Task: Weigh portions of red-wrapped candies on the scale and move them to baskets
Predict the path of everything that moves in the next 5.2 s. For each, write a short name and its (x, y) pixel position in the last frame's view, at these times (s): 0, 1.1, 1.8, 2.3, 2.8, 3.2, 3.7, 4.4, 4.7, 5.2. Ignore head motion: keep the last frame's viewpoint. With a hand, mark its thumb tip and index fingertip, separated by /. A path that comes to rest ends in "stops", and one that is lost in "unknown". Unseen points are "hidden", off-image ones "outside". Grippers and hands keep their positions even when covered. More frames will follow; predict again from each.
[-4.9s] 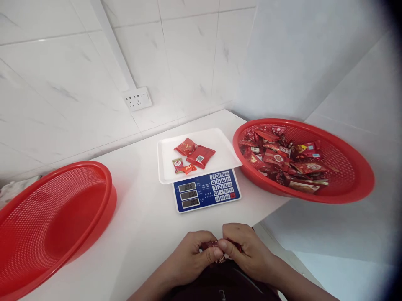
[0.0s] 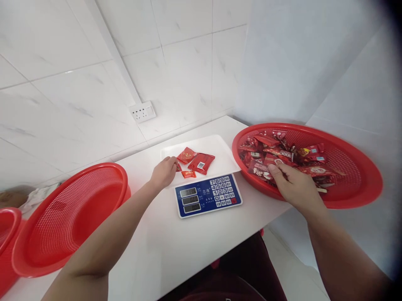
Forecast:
large red packet with QR code: (202, 163) (202, 163) (202, 163) (204, 165) (207, 166) (185, 157) (91, 196) (86, 214) stops
red packet with gold print: (187, 156) (186, 155) (204, 160) (206, 161) (207, 162) (185, 153) (91, 192) (97, 217) stops
small orange candy: (188, 174) (185, 151) (203, 153) (206, 154) (208, 156) (180, 145) (91, 184) (110, 187) (117, 188) (117, 188)
dark red candy packet: (261, 171) (259, 171) (259, 171) (260, 171) (260, 171) (260, 172) (260, 172) (249, 168) (204, 168) (187, 168)
left hand: (175, 163)/(179, 165) (185, 152)/(183, 150) (205, 153)/(203, 152) unknown
right hand: (269, 166)/(271, 175) (268, 165)/(267, 173) (268, 165)/(270, 176) (268, 166)/(272, 178) (267, 166)/(272, 178) (269, 166)/(271, 177) (268, 168)/(268, 176) (260, 166)/(261, 176) (212, 157)/(215, 161) (251, 152)/(251, 135)

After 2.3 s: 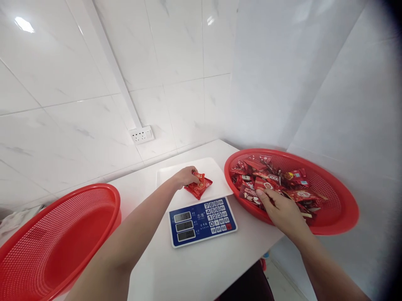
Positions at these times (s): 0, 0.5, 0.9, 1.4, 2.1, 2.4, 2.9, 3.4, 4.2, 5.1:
large red packet with QR code: (199, 188) (201, 190) (181, 181) (81, 222) (73, 243) stops
red packet with gold print: (200, 185) (201, 186) (180, 178) (83, 217) (84, 247) stops
small orange candy: (200, 177) (202, 179) (176, 169) (82, 207) (101, 210) (108, 211) stops
dark red candy packet: (251, 196) (251, 196) (251, 197) (251, 197) (240, 193) (198, 191) (182, 191) stops
red packet with round emblem: hidden hidden hidden hidden hidden hidden hidden hidden (290, 180) (194, 186)
right hand: (256, 191)/(262, 203) (256, 191)/(262, 203) (258, 192)/(261, 202) (257, 193)/(258, 201) (249, 192)/(251, 201) (206, 181)/(208, 185) (241, 177)/(240, 161) (261, 192)/(259, 172) (277, 175)/(281, 177) (212, 177)/(204, 166)

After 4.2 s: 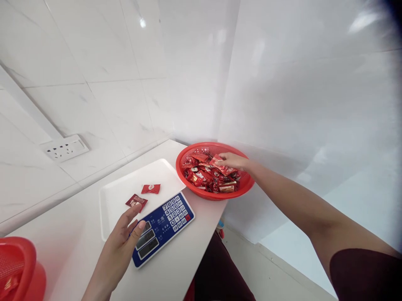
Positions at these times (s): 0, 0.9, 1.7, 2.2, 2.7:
red packet with round emblem: (221, 165) (148, 196) stops
left hand: (142, 218)/(142, 205) (130, 230)/(125, 216) (143, 227)/(140, 212) (145, 226)/(143, 213) (145, 226)/(144, 214)
right hand: (213, 163)/(216, 164) (164, 180)/(155, 170) (216, 180)/(216, 168) unknown

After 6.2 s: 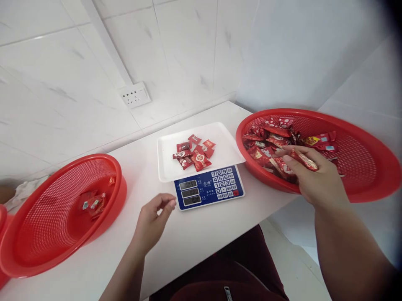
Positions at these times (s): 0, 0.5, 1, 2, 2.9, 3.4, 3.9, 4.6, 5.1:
long red candy with white label: (185, 162) (185, 162) (185, 162) (185, 163) (175, 247) (189, 264) (192, 257) (220, 238) (199, 244)
red packets with gold edges: (296, 161) (297, 161) (297, 160) (294, 162) (294, 162) (293, 163) (300, 164) (232, 248) (208, 226)
left hand: (174, 201)/(175, 202) (192, 224)/(194, 230) (194, 228)/(197, 232) (187, 172)/(189, 168) (175, 216)/(172, 221) (194, 232)/(195, 234) (206, 258)/(203, 242) (248, 256)/(250, 239) (216, 221)/(214, 216)
right hand: (284, 155)/(284, 148) (291, 152)/(286, 146) (297, 150)/(300, 150) (289, 155)/(289, 151) (288, 157)/(288, 151) (287, 156)/(287, 152) (308, 158)/(308, 152) (220, 238)/(215, 230) (301, 160)/(299, 157)

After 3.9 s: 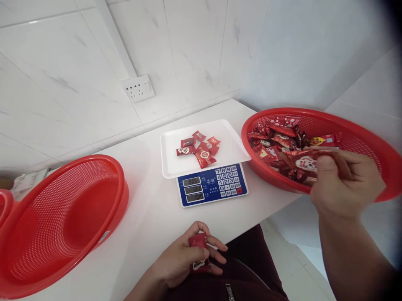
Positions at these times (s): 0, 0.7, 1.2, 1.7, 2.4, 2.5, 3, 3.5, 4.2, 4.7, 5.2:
long red candy with white label: (199, 253) (226, 233) (204, 238) (194, 240) hidden hidden hidden hidden hidden hidden hidden
red packets with gold edges: (311, 162) (240, 245) (215, 223) (204, 224) (191, 253) (189, 253) (192, 250) (187, 249) (197, 248) stops
small red candy: hidden hidden hidden (325, 141) (227, 161) (224, 161) (198, 157) (173, 162) stops
left hand: (212, 255)/(209, 239) (257, 254)/(258, 237) (224, 218)/(221, 213) (213, 219)/(211, 211) (203, 254)/(205, 250) (201, 254)/(203, 250) (203, 251)/(203, 246) (199, 253)/(199, 241) (208, 253)/(207, 241) stops
right hand: (320, 156)/(319, 151) (228, 234)/(223, 227) (307, 159)/(305, 157) (319, 139)/(315, 142) (227, 165)/(223, 160) (225, 165)/(220, 156) (204, 156)/(199, 143) (261, 164)/(262, 151) (259, 165)/(257, 154) stops

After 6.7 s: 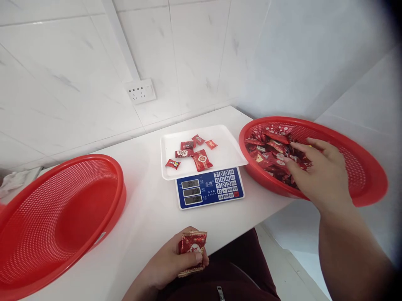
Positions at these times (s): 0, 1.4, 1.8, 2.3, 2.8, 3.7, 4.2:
dark red candy packet: (187, 145) (187, 145) (187, 145) (187, 145) (187, 139) (180, 152) (181, 152)
red packet with round emblem: (202, 160) (202, 160) (202, 160) (202, 160) (206, 149) (197, 156) (197, 156)
red packets with gold edges: (193, 252) (230, 220) (280, 166) (283, 161) (280, 161) (278, 165) (277, 166)
small red candy: (173, 164) (173, 164) (173, 164) hidden hidden (185, 161) (184, 161)
left hand: (203, 256)/(204, 244) (225, 228)/(211, 196) (188, 173)/(178, 155) (213, 169)/(204, 150) (218, 153)/(210, 138) (186, 163)/(187, 146) (186, 156)/(186, 151)
right hand: (288, 157)/(291, 143) (225, 221)/(218, 213) (277, 162)/(273, 155) (281, 155)/(274, 152) (278, 158)/(273, 152) (277, 160)/(272, 153) (277, 161)/(271, 156)

